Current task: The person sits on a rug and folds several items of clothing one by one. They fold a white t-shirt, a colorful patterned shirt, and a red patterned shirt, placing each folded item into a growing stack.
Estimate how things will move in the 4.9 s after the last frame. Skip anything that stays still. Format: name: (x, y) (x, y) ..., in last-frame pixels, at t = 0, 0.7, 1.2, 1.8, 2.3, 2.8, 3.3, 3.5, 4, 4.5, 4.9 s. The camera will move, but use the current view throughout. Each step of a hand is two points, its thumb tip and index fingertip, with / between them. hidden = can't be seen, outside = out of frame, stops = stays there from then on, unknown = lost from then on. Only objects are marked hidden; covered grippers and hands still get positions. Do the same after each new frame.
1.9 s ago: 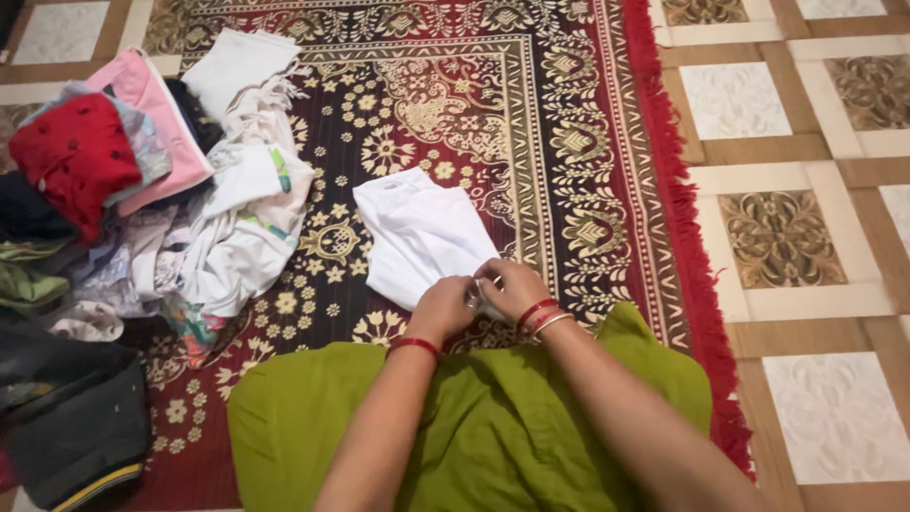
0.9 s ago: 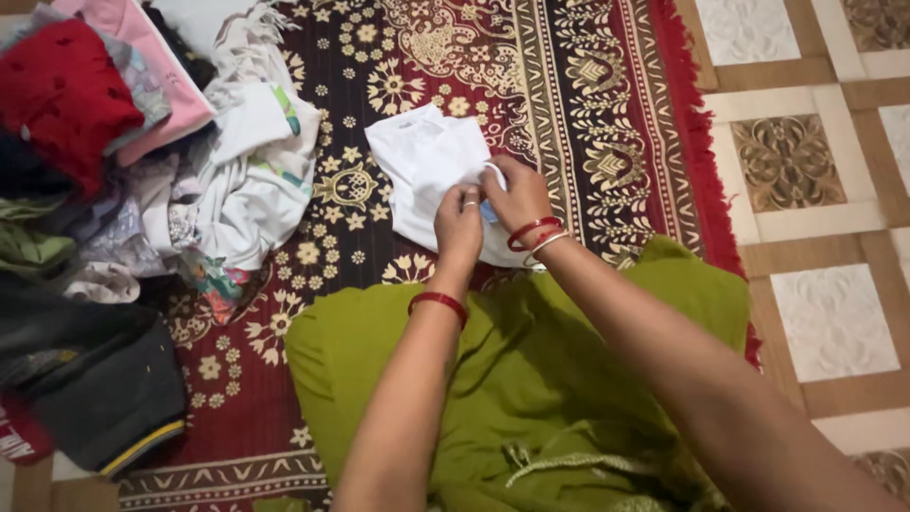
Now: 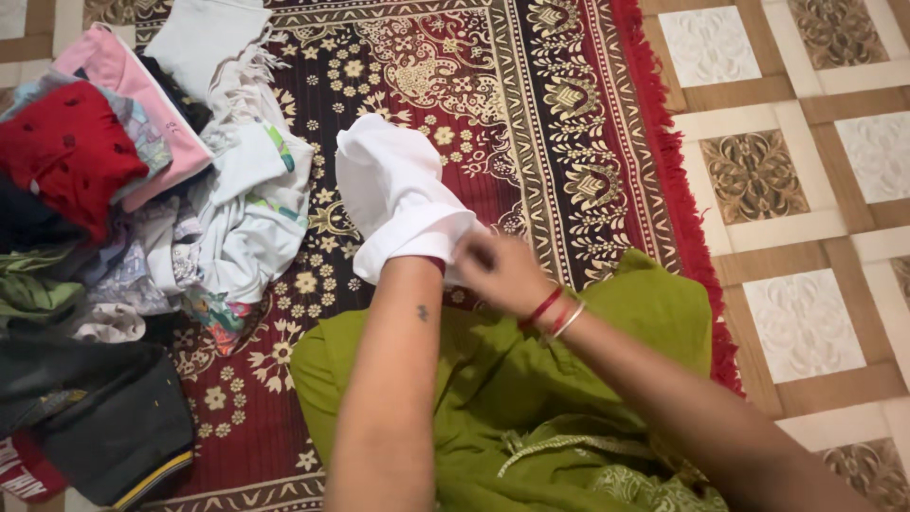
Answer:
white sleeveless t-shirt with blue print: (401, 196) (489, 217) (514, 224) (469, 215) (480, 231) (464, 221) (458, 206) (460, 203) (457, 196) (469, 184) (465, 147)
left hand: (432, 159)/(438, 153) (552, 267)/(532, 223) (554, 304)/(535, 246) (441, 186)/(445, 170) (452, 211)/(468, 196) (377, 156)/(380, 160) (390, 195)/(392, 186) (419, 275)/(428, 276) (458, 284)/(465, 267) (404, 205)/(402, 191) (349, 144)/(354, 144)
right hand: (462, 262)/(461, 254) (469, 161)/(459, 139) (494, 159)/(482, 140) (476, 214)/(464, 196) (524, 138)/(512, 149) (536, 144)/(534, 154) (505, 184)/(507, 180) (499, 269)/(497, 266) (487, 315)/(478, 298) (530, 163)/(525, 141) (567, 116)/(576, 93)

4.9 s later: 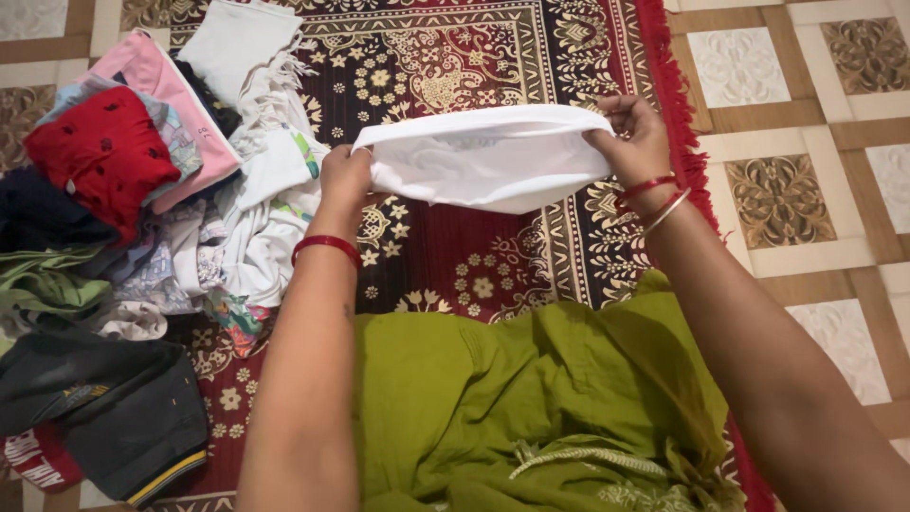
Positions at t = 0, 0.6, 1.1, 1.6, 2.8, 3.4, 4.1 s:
white sleeveless t-shirt with blue print: (483, 156) (479, 182) (474, 26) (472, 159) (478, 188) (482, 197) (505, 180)
left hand: (368, 151)/(373, 151) (423, 172)/(412, 149) (360, 42)/outside (396, 253)/(407, 258) (434, 250)/(427, 237) (406, 184)/(396, 179) (449, 212)/(439, 203)
right hand: (588, 131)/(598, 108) (541, 140)/(527, 130) (595, 50)/(588, 14) (564, 232)/(566, 214) (555, 230)/(557, 232) (541, 165)/(541, 161) (509, 205)/(514, 197)

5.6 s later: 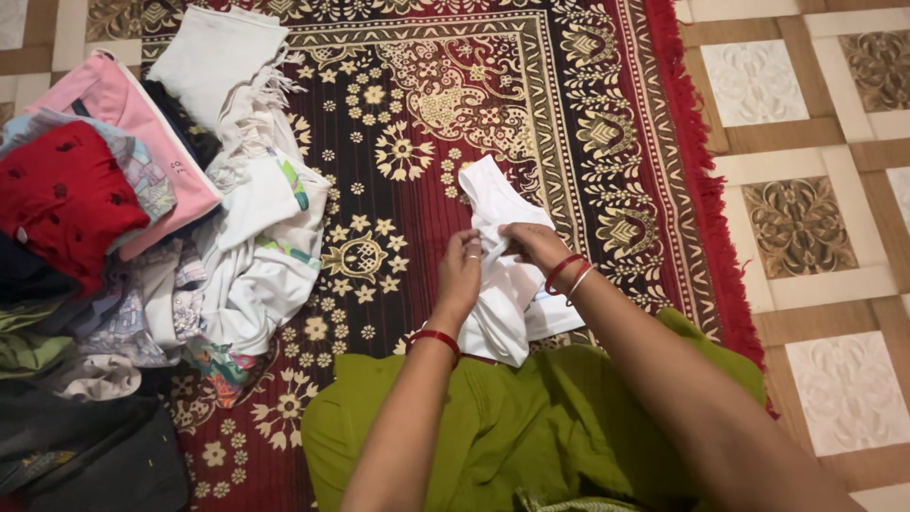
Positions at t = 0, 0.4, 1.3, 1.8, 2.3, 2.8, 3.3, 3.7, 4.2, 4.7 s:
white sleeveless t-shirt with blue print: (505, 270) (503, 270) (478, 263) (478, 222) (475, 189) (475, 189) (473, 196) (473, 188) (478, 182) (473, 211)
left hand: (475, 242)/(472, 234) (452, 217)/(443, 204) (428, 263)/(412, 272) (385, 162)/(375, 154) (423, 268)/(402, 249) (392, 309)/(383, 287) (469, 336)/(455, 296) (450, 306)/(452, 290) (429, 301)/(431, 294) (447, 292)/(440, 272)
right hand: (508, 230)/(501, 238) (497, 230)/(500, 234) (524, 226)/(539, 207) (535, 142)/(542, 132) (515, 262)/(514, 251) (517, 319)/(517, 286) (522, 320)/(514, 289) (519, 308)/(509, 286) (548, 284)/(535, 272) (518, 283)/(509, 268)

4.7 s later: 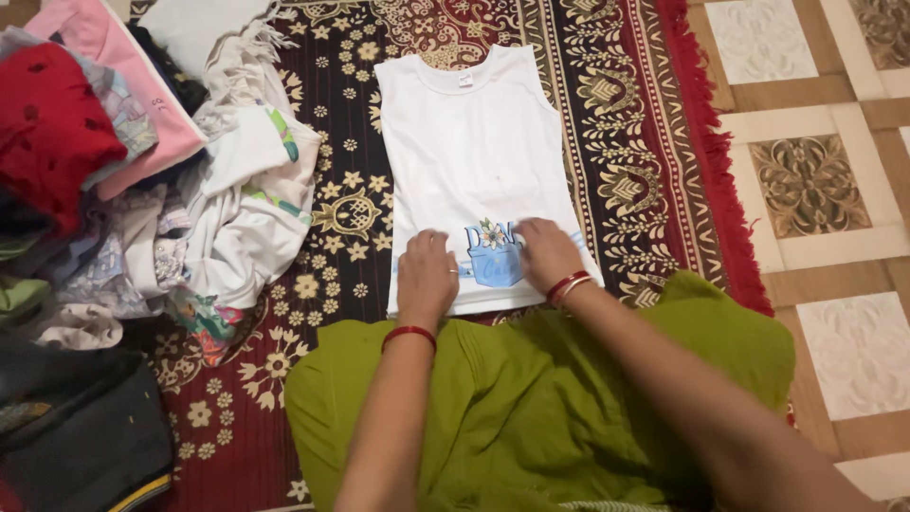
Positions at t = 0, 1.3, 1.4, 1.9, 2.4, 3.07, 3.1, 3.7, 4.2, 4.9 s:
white sleeveless t-shirt with blue print: (476, 178) (483, 187) (488, 190) (485, 177) (490, 107) (486, 206) (486, 207) (485, 209) (500, 202) (495, 192)
left hand: (452, 256)/(444, 236) (402, 192)/(385, 188) (409, 192)/(393, 197) (379, 150)/(368, 152) (359, 139)/(360, 129) (407, 267)/(390, 262) (408, 263)/(385, 259) (393, 212)/(393, 212) (420, 194)/(412, 192) (488, 212)/(475, 170)
right hand: (524, 247)/(514, 232) (549, 180)/(569, 159) (553, 173)/(573, 158) (576, 134)/(590, 125) (620, 100)/(621, 90) (579, 232)/(582, 232) (577, 229)/(583, 228) (529, 206)/(533, 198) (467, 185)/(468, 166) (541, 173)/(542, 154)

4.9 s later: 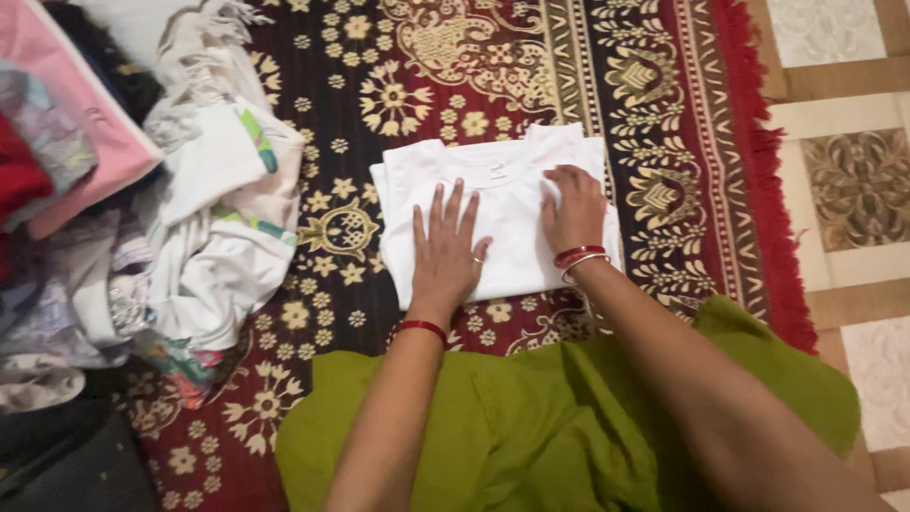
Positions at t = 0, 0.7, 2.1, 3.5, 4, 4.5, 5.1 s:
white sleeveless t-shirt with blue print: (495, 216) (495, 216) (500, 224) (489, 219) (441, 226) (430, 227) (435, 229)
left hand: (488, 242)/(474, 195) (501, 252)/(476, 205) (421, 284)/(406, 287) (514, 252)/(511, 237) (382, 243)/(403, 240) (415, 271)/(365, 252) (413, 239)/(387, 243)
right hand: (547, 196)/(548, 174) (518, 225)/(526, 185) (491, 307)/(490, 296) (558, 241)/(582, 216) (428, 303)/(414, 248) (455, 293)/(451, 274) (477, 251)/(477, 227)

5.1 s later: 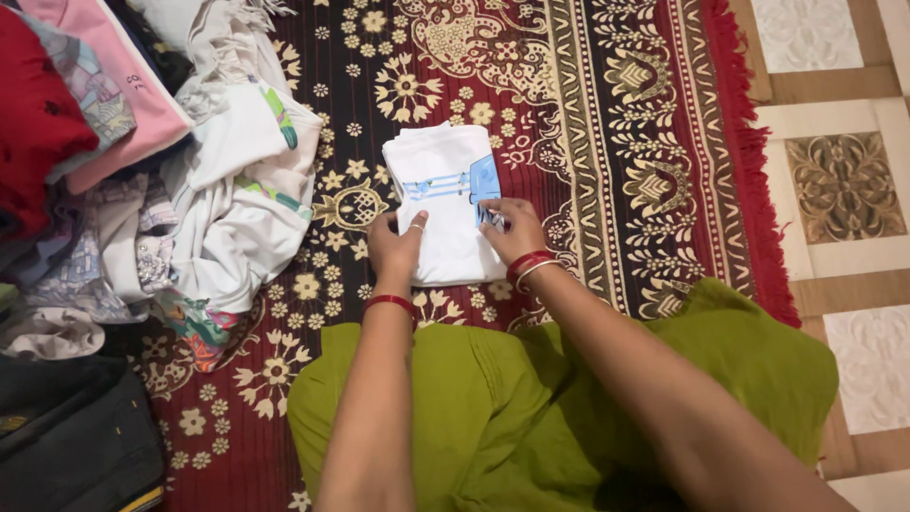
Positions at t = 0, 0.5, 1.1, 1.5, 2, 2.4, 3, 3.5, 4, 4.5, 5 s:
white sleeveless t-shirt with blue print: (445, 203) (451, 204) (610, 151) (699, 135) (682, 135) (693, 130) (697, 133) (692, 159) stops
left hand: (423, 215)/(397, 220) (432, 214)/(423, 203) (581, 167)/(569, 126) (667, 163)/(660, 109) (664, 189)/(633, 139) (668, 157)/(631, 125) (649, 155)/(650, 121) (607, 176)/(620, 151) (449, 203)/(453, 175) (292, 210)/(271, 184) (234, 247)/(207, 230)
right hand: (484, 228)/(484, 205) (496, 224)/(490, 187) (657, 169)/(660, 114) (759, 153)/(767, 97) (746, 180)/(737, 152) (668, 187)/(687, 145) (662, 192)/(658, 163) (612, 190)/(611, 166) (458, 223)/(451, 185) (314, 238)/(292, 197) (274, 251)/(249, 210)

